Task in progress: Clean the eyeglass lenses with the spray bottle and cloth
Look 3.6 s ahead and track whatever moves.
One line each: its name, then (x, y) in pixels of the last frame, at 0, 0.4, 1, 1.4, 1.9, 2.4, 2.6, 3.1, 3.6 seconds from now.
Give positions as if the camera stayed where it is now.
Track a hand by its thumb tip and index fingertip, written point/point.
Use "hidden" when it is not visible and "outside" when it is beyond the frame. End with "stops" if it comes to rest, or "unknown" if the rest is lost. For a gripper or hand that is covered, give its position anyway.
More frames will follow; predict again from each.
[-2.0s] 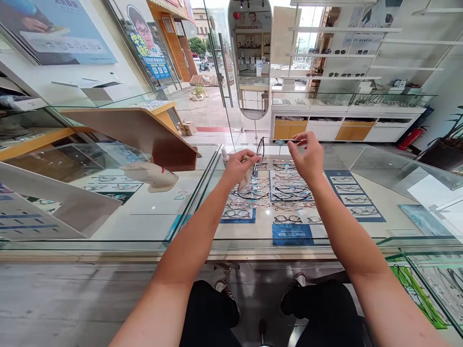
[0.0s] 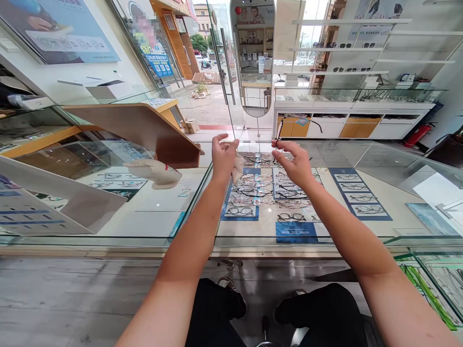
black-framed eyeglasses: (284, 131) (289, 132) (291, 132) (289, 137) (266, 154) (261, 154) (272, 149) (283, 142) (290, 138)
small white spray bottle: (227, 152) (226, 152) (227, 139) (226, 141) (243, 152) (246, 156) (249, 158) (237, 140) (232, 154)
beige cleaning cloth: (237, 168) (226, 171) (238, 164) (236, 170) (241, 175) (242, 176) (243, 177) (238, 167) (227, 173)
left hand: (238, 140)/(228, 137) (237, 157)/(225, 153) (241, 141)/(234, 144) (217, 123)/(230, 152) (248, 139)/(246, 163) (253, 144)/(247, 165) (256, 147)/(248, 168) (245, 140)/(238, 148) (237, 158)/(232, 158)
right hand: (271, 152)/(269, 145) (279, 145)/(277, 140) (283, 141)/(280, 141) (285, 140)/(281, 147) (265, 158)/(262, 166) (262, 163)/(258, 170) (271, 152)/(264, 157) (283, 142)/(277, 145) (293, 133)/(283, 138)

